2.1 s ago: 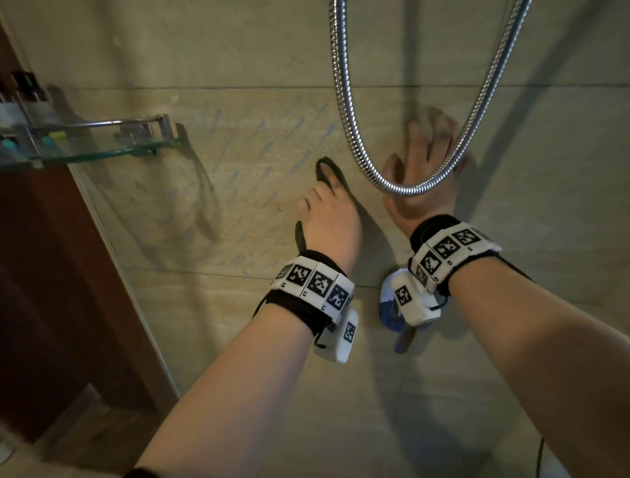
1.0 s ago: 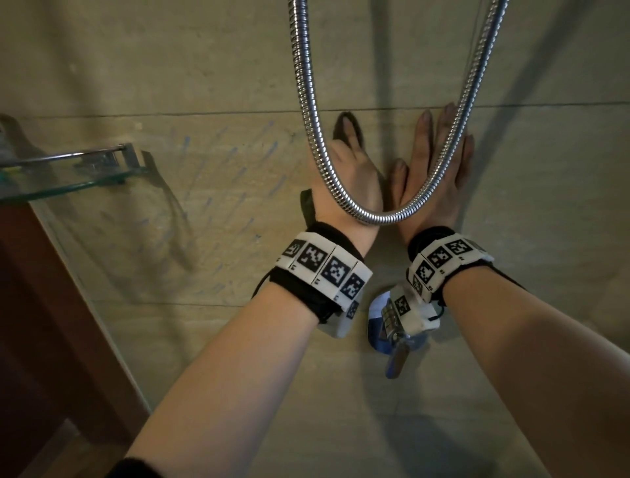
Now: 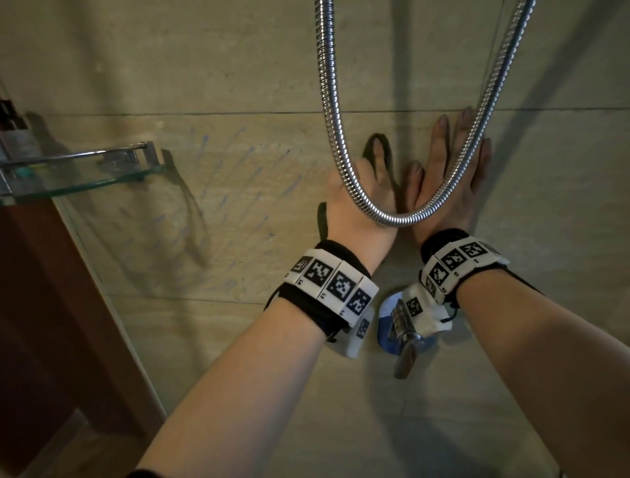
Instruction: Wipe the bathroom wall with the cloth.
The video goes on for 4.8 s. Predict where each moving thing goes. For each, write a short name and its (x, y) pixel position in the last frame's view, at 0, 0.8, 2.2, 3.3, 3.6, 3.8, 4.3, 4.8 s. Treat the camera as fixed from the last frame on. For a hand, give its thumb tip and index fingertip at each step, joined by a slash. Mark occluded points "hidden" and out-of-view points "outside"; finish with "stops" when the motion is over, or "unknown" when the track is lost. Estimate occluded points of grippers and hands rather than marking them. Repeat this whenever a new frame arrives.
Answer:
dark green cloth: (375, 148) (285, 188) (295, 142) (279, 196) (284, 227) (286, 238) (280, 267) (302, 269)
left hand: (392, 185)/(373, 131) (304, 228)/(276, 191) (314, 186)/(293, 160) (306, 225)/(270, 197) (308, 256)/(278, 225) (309, 269)/(279, 235) (301, 293)/(276, 253) (305, 306)/(303, 254)
right hand: (416, 161)/(448, 117) (419, 160)/(449, 120) (401, 170)/(441, 134) (400, 172)/(436, 135) (396, 184)/(424, 151) (373, 211)/(399, 176) (362, 226)/(388, 196) (362, 227)/(389, 196)

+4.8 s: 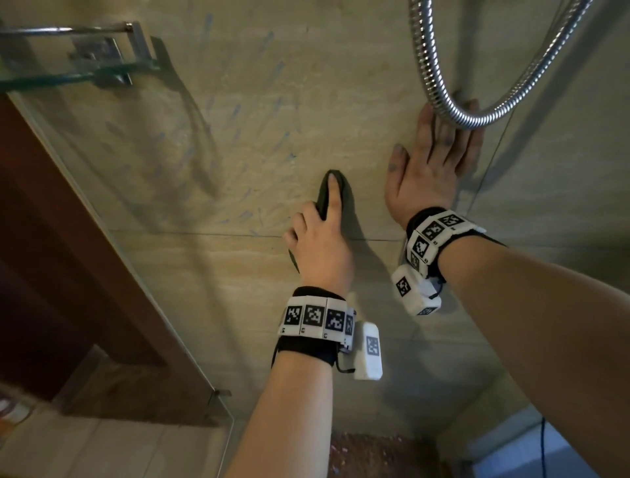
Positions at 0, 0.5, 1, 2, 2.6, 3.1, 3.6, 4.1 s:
dark green cloth: (326, 195) (265, 204) (297, 205) (264, 235) (245, 239) (243, 226) (225, 231) (313, 231)
left hand: (330, 236)/(328, 178) (298, 230)/(259, 201) (309, 243)/(295, 195) (279, 262)/(260, 219) (265, 260)/(239, 225) (267, 244)/(233, 212) (256, 249)/(216, 223) (320, 269)/(314, 216)
right hand: (399, 144)/(432, 105) (399, 144)/(432, 104) (399, 143)/(425, 112) (337, 167)/(333, 120) stops

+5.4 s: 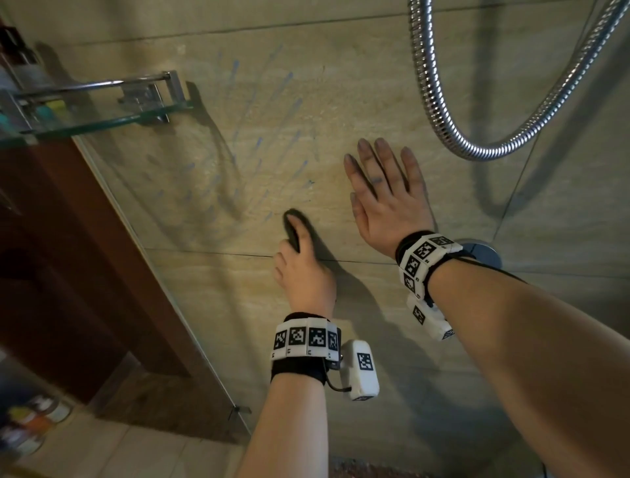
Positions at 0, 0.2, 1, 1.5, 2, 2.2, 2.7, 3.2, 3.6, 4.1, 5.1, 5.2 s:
dark green cloth: (292, 231) (324, 211) (329, 202) (266, 210) (266, 188) (309, 185) (258, 190) (322, 157) (272, 173) (271, 118) (292, 90) (290, 49)
left hand: (311, 262)/(288, 215) (320, 251)/(328, 195) (328, 240)/(334, 183) (298, 236)/(257, 199) (288, 225)/(259, 170) (318, 224)/(304, 164) (285, 224)/(247, 178) (323, 201)/(325, 133) (311, 213)/(271, 176) (294, 162)/(260, 108) (322, 138)/(284, 86) (320, 100)/(283, 36)
right hand: (353, 193)/(350, 150) (353, 194)/(350, 151) (353, 193)/(350, 151) (354, 194)/(351, 152) (354, 195)/(352, 151) (353, 196)/(352, 151) (358, 193)/(355, 155) (377, 145)/(384, 91) (376, 147)/(381, 91) (376, 147)/(382, 93) (379, 148)/(382, 95) (387, 149)/(381, 98)

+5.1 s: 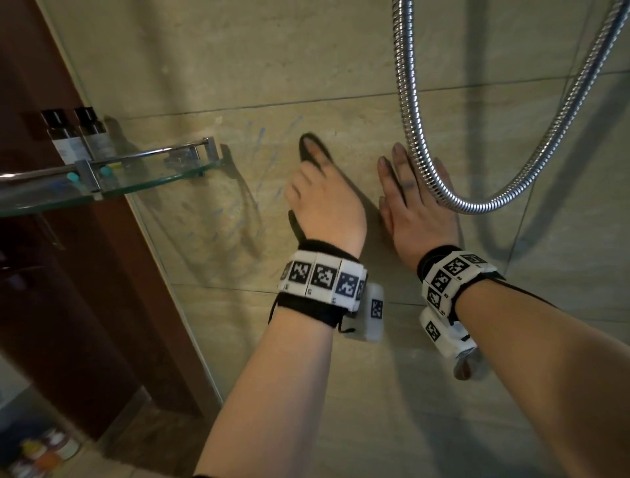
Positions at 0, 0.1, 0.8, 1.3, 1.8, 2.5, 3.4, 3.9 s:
dark green cloth: (308, 150) (308, 120) (296, 159) (243, 137) (245, 177) (257, 219) (281, 213) (297, 198)
left hand: (334, 189)/(302, 147) (332, 158)/(302, 110) (323, 190)/(290, 151) (284, 158)/(226, 131) (285, 193)/(231, 171) (283, 236)/(241, 211) (301, 249)/(274, 213) (312, 222)/(292, 193)
right hand: (385, 197)/(386, 154) (393, 198)/(386, 156) (383, 198)/(385, 153) (383, 199)/(386, 154) (357, 198)/(340, 157) (333, 197)/(337, 150) (333, 199)/(341, 160) (332, 198)/(339, 161)

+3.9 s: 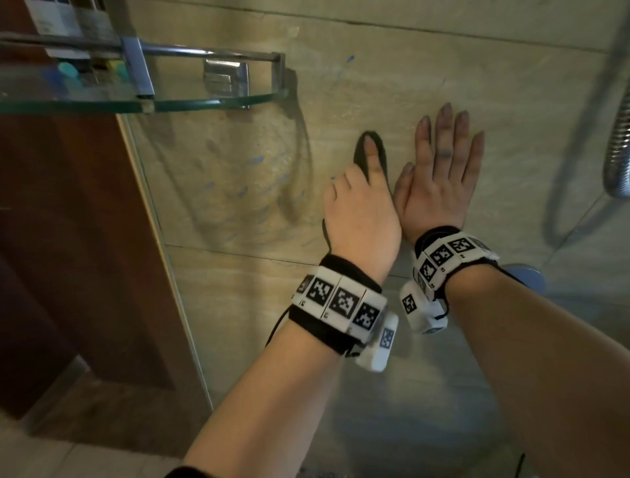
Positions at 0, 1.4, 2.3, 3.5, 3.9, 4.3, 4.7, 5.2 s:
dark green cloth: (364, 156) (336, 136) (356, 242) (269, 304) (295, 294) (304, 278) (302, 270) (301, 276)
left hand: (382, 188)/(355, 150) (394, 161)/(330, 119) (359, 255)/(343, 218) (258, 276)/(257, 241) (251, 257)/(273, 247) (262, 254)/(260, 247) (278, 264)/(274, 263) (183, 239)/(177, 216)
right hand: (410, 162)/(430, 118) (412, 160)/(430, 117) (405, 179)/(421, 135) (297, 291)/(284, 287) (304, 278)/(303, 279) (329, 246)/(326, 247) (316, 229)/(309, 219) (310, 232)/(315, 219)

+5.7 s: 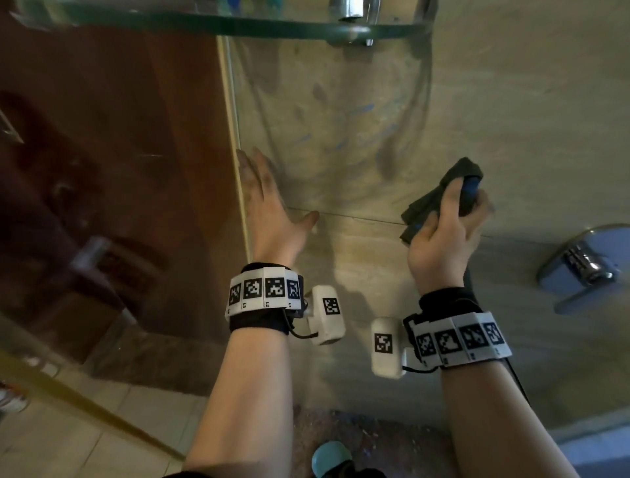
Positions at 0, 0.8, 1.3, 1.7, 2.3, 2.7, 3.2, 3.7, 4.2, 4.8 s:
dark green cloth: (441, 200) (441, 198) (440, 201) (385, 211) (379, 221) (368, 218) (405, 223) (373, 214) (382, 210) (384, 198)
left hand: (321, 211)/(252, 150) (336, 214)/(256, 162) (337, 213)/(256, 161) (336, 214)/(258, 162) (335, 213)/(257, 162) (335, 213)/(257, 163) (336, 214)/(257, 162) (330, 217)/(258, 162) stops
right hand: (432, 217)/(455, 179) (424, 219)/(431, 184) (423, 227)/(426, 191) (375, 243)/(367, 207) (372, 256)/(363, 222) (365, 252)/(354, 219) (380, 255)/(393, 218) (364, 250)/(361, 213) (370, 242)/(368, 209) (375, 229)/(369, 197)

